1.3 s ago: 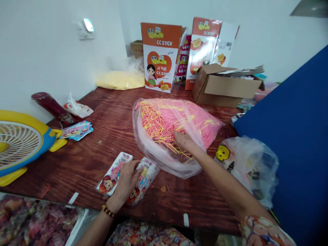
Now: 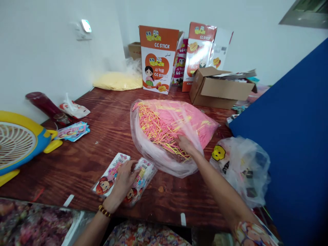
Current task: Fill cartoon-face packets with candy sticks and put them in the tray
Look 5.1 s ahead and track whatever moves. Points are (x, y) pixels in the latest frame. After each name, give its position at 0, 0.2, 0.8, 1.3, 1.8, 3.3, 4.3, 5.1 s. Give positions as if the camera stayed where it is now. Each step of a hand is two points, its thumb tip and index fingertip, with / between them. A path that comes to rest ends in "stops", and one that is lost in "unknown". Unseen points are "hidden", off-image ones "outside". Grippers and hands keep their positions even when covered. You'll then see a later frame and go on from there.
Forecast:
small bunch of pink and yellow candy sticks: hidden hidden hidden (178, 141) (175, 143) (176, 143) (172, 146) (173, 147)
left hand: (139, 168)/(139, 165) (140, 168)/(139, 164) (140, 167)/(138, 166) (138, 166)/(136, 167) (138, 166)/(136, 168) (119, 160)/(114, 160) (119, 160)/(117, 164) (123, 163)/(123, 159)
right hand: (175, 140)/(176, 141) (173, 143)/(175, 141) (176, 141)/(175, 143) (173, 138)/(173, 139) (172, 141)/(172, 145) (173, 139)/(172, 141) (168, 145)/(168, 148) (168, 146)/(170, 149)

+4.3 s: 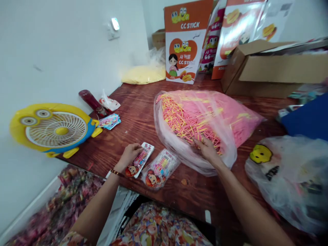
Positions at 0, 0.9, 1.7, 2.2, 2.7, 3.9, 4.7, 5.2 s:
clear cartoon-face packet: hidden hidden hidden (140, 154) (139, 155) (175, 161) (180, 159) (182, 158)
small bunch of pink and yellow candy sticks: (199, 140) (200, 141) (198, 141) hidden hidden (205, 137) (203, 137) (202, 137)
left hand: (145, 148)/(144, 151) (149, 151)/(149, 148) (140, 146)/(141, 148) (141, 143)/(141, 145) (140, 142)/(141, 141) (184, 149)/(178, 155) (186, 146)/(187, 150) (190, 146)/(191, 147)

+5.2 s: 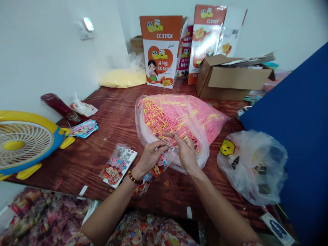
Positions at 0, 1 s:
clear cartoon-face packet: (161, 160) (168, 149)
left hand: (168, 147)/(169, 148) (170, 140)/(171, 139)
right hand: (174, 135)/(168, 136) (178, 139)/(174, 136)

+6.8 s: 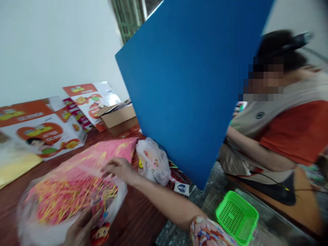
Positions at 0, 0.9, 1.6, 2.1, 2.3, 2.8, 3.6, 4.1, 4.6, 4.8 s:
clear cartoon-face packet: (99, 219) outside outside outside outside outside hidden hidden hidden hidden
left hand: (104, 208)/(104, 205) outside/(61, 240) outside outside outside outside outside outside outside unknown
right hand: (103, 169)/(104, 170) (52, 235)/(65, 232) outside outside (62, 229)/(68, 226) outside outside outside outside outside

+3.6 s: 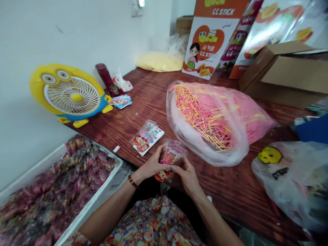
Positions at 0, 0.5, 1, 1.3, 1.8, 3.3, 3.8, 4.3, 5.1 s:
stack of filled cartoon-face packets: (169, 160) (162, 161) (168, 155) (135, 173) (67, 184) (71, 142) hidden hidden hidden
left hand: (172, 166)/(169, 146) (167, 163)/(164, 146) (156, 164)/(148, 142) (142, 169)/(143, 151) (91, 175)/(88, 166) (76, 143)/(65, 142) unknown
right hand: (172, 165)/(174, 154) (162, 169)/(171, 151) (165, 163)/(167, 148) (158, 165)/(151, 152) (113, 176)/(102, 170) unknown

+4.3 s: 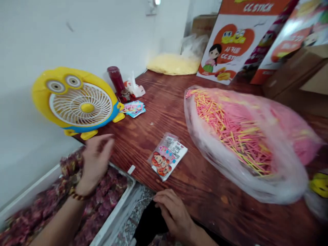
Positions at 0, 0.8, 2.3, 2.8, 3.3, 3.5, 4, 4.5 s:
clear cartoon-face packet: hidden (199, 165) (212, 207) (214, 209) (218, 206) (220, 207) (221, 204) (220, 204)
left hand: (112, 142)/(111, 137) (207, 162)/(203, 164) (217, 193)/(211, 201) (219, 195)/(214, 203) (224, 194)/(217, 201) (226, 194)/(218, 201) (227, 193)/(218, 198) (226, 193)/(218, 198)
right hand: (164, 205)/(153, 203) (221, 164)/(218, 152) (235, 150)/(235, 147) (244, 147)/(240, 149) (245, 154)/(244, 154) (247, 155)/(247, 154) (248, 148)/(245, 152) (243, 151)/(237, 149)

